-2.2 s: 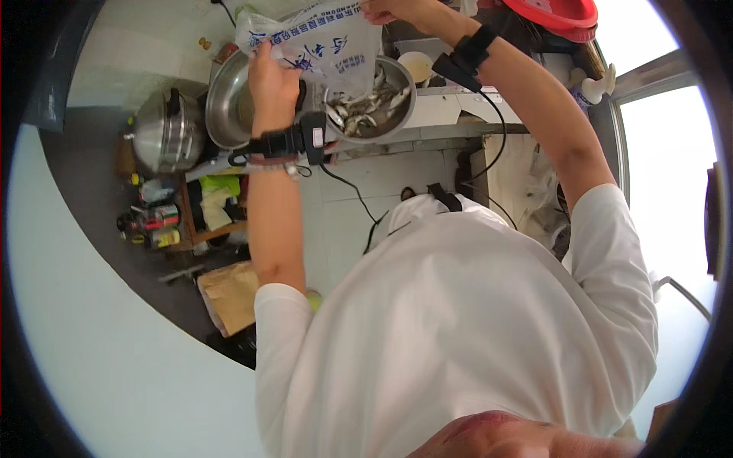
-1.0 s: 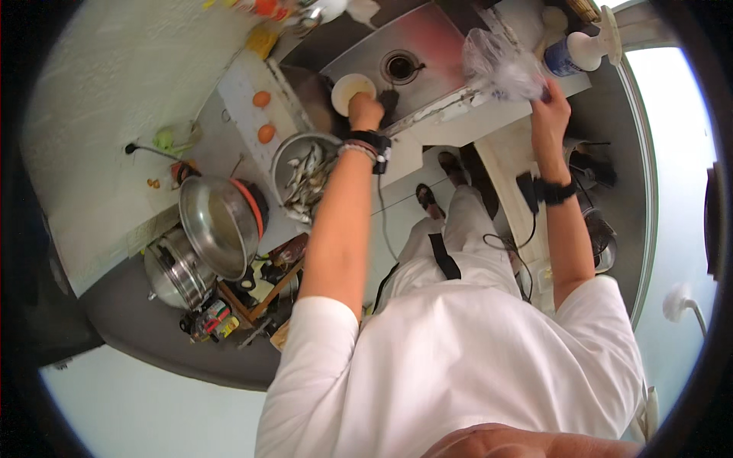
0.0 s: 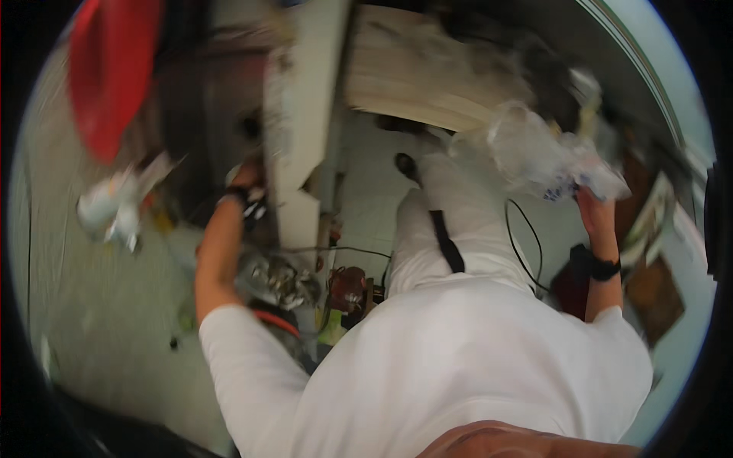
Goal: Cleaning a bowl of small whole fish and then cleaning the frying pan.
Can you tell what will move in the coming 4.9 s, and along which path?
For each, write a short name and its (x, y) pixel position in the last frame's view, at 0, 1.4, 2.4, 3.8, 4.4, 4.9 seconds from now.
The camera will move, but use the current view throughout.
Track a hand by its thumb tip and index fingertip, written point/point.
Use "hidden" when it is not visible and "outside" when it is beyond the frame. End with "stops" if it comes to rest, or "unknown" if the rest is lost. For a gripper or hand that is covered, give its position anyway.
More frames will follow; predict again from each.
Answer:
small silver fish: hidden (244, 158) (286, 300) (282, 300) (282, 300) hidden
left hand: (265, 167)/(264, 151) (250, 169)/(235, 162) (308, 280)/(303, 285) (299, 287)/(296, 280) (269, 289)/(267, 273) (266, 287)/(269, 281)
right hand: (586, 181)/(588, 159) (514, 176)/(507, 172) (277, 274)/(266, 279) (259, 253)/(253, 244) (264, 300)/(270, 291) (269, 286)/(260, 280)

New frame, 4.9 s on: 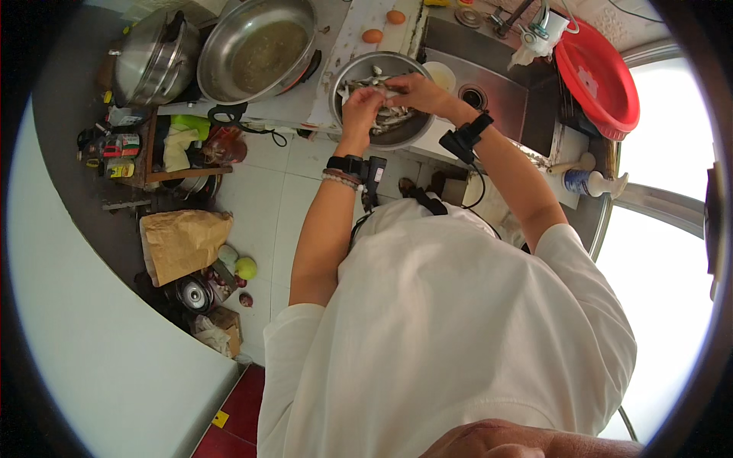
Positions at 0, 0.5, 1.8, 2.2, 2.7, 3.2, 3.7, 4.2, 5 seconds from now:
steel bowl of small fish: (383, 101) (383, 101) (382, 101) (384, 101) (403, 87) (462, 65) (478, 72) (468, 84) (493, 74)
left hand: (381, 91)/(377, 93) (379, 91)/(378, 94) (357, 117)/(348, 109) (358, 130)/(349, 127) (381, 114)/(370, 93) (429, 85)/(423, 45) (454, 90)/(451, 47) (439, 105)/(440, 101) (464, 94)/(461, 54)
right hand: (387, 97)/(383, 84) (398, 92)/(389, 89) (379, 107)/(378, 89) (396, 90)/(408, 72) (382, 97)/(412, 64) (437, 59)/(465, 44) (460, 64)/(482, 53) (446, 90)/(455, 73) unknown

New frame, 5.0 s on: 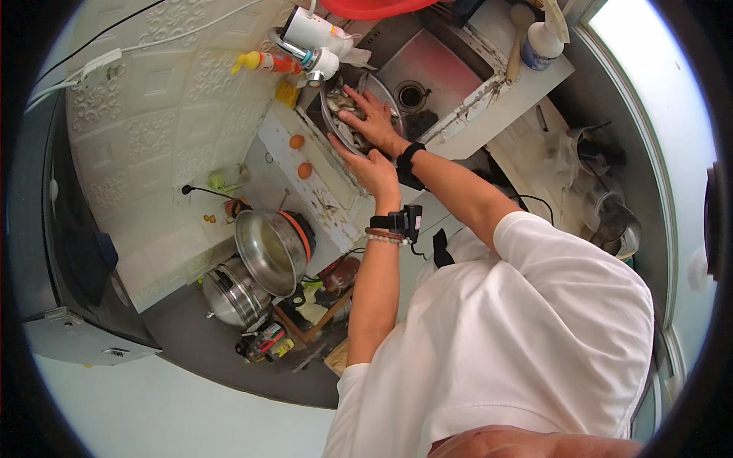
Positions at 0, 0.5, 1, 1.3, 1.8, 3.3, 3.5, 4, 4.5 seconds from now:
steel bowl of small fish: (361, 113) (360, 114) (360, 111) (360, 111) (360, 112) (351, 196) stops
left hand: (371, 152)/(331, 139) (371, 150)/(331, 129) (370, 147)/(332, 123) (370, 147)/(332, 123) (371, 150)/(333, 127) (362, 255)/(355, 250) (369, 231)/(365, 224) (361, 229)/(358, 231) (347, 199)/(331, 196)

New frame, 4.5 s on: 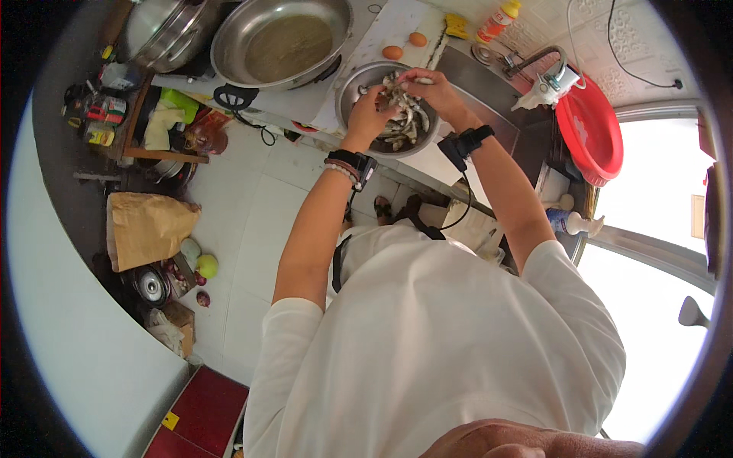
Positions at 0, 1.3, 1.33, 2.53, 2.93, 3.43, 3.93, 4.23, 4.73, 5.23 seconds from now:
small silver fish: hidden hidden hidden (383, 78) (377, 91) (382, 66) (372, 96) hidden hidden hidden
left hand: (401, 110)/(385, 90) (386, 98)/(374, 84) (384, 96)/(371, 85) (389, 97)/(386, 89) (379, 92)/(381, 85) (384, 60)/(382, 64) (375, 82)/(373, 87) (362, 101)/(346, 88) (365, 107)/(362, 112) (384, 114)/(383, 114)
right hand: (407, 86)/(402, 83) (420, 89)/(418, 81) (417, 94)/(415, 85) (391, 84)/(387, 89) (396, 92)/(397, 92) (390, 78)/(395, 78) (408, 106)/(411, 112) (397, 113)/(406, 106) (407, 120)/(411, 121) (406, 119)/(409, 126)

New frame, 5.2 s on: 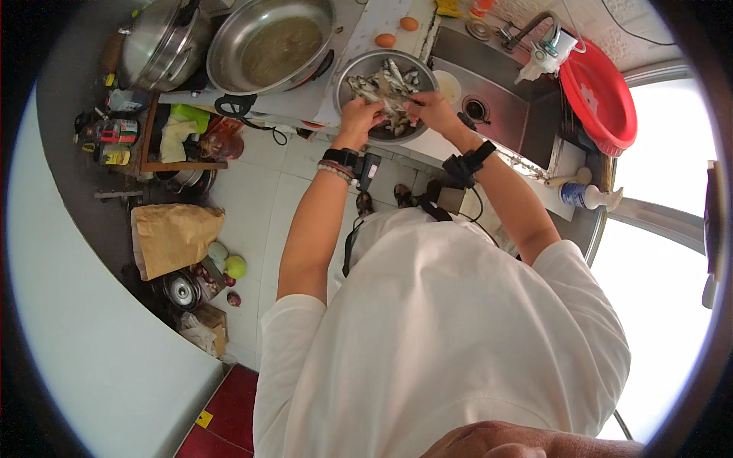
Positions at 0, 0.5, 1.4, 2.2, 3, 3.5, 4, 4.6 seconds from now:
left hand: (383, 102)/(383, 102) (375, 98)/(377, 99) (363, 111)/(357, 96) (385, 62)/(381, 65) (383, 57)/(385, 69) (359, 112)/(360, 100) (372, 109)/(369, 100) (353, 117)/(346, 106)
right hand: (406, 105)/(410, 111) (397, 105)/(398, 100) (390, 106)/(395, 97) (398, 73)/(398, 65) (391, 63)/(394, 59) (427, 88)/(421, 83) (413, 95)/(410, 94) (435, 97)/(437, 95)

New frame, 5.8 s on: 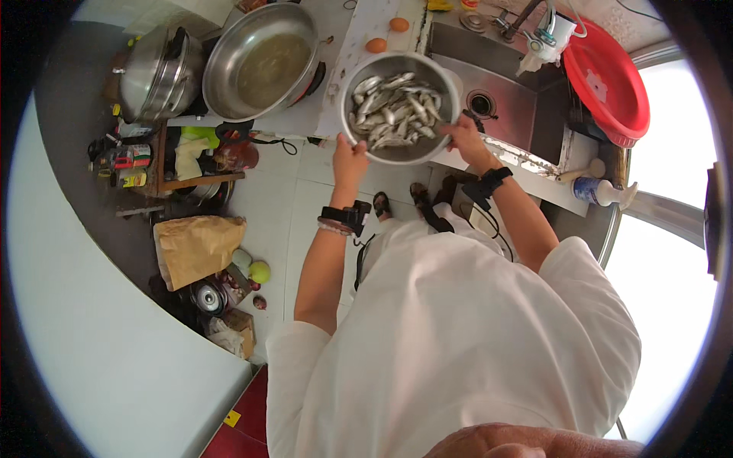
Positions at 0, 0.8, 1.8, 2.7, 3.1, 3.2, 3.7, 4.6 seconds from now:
steel bowl of small fish: (400, 109) (383, 116) (358, 149) (275, 361) (315, 379) (324, 382) (323, 416) (330, 418)
left hand: (364, 141)/(347, 133) (401, 133)/(386, 98) (341, 148)/(333, 137) (277, 354)/(271, 354) (312, 368)/(308, 376) (318, 383)/(314, 390) (439, 351)/(448, 354) (441, 281)/(439, 280)
right hand: (441, 127)/(440, 126) (421, 128)/(418, 124) (407, 149)/(402, 148) (272, 322)/(274, 321) (293, 348)/(297, 348) (297, 358)/(301, 358) (311, 385)/(314, 383) (397, 312)/(400, 305)

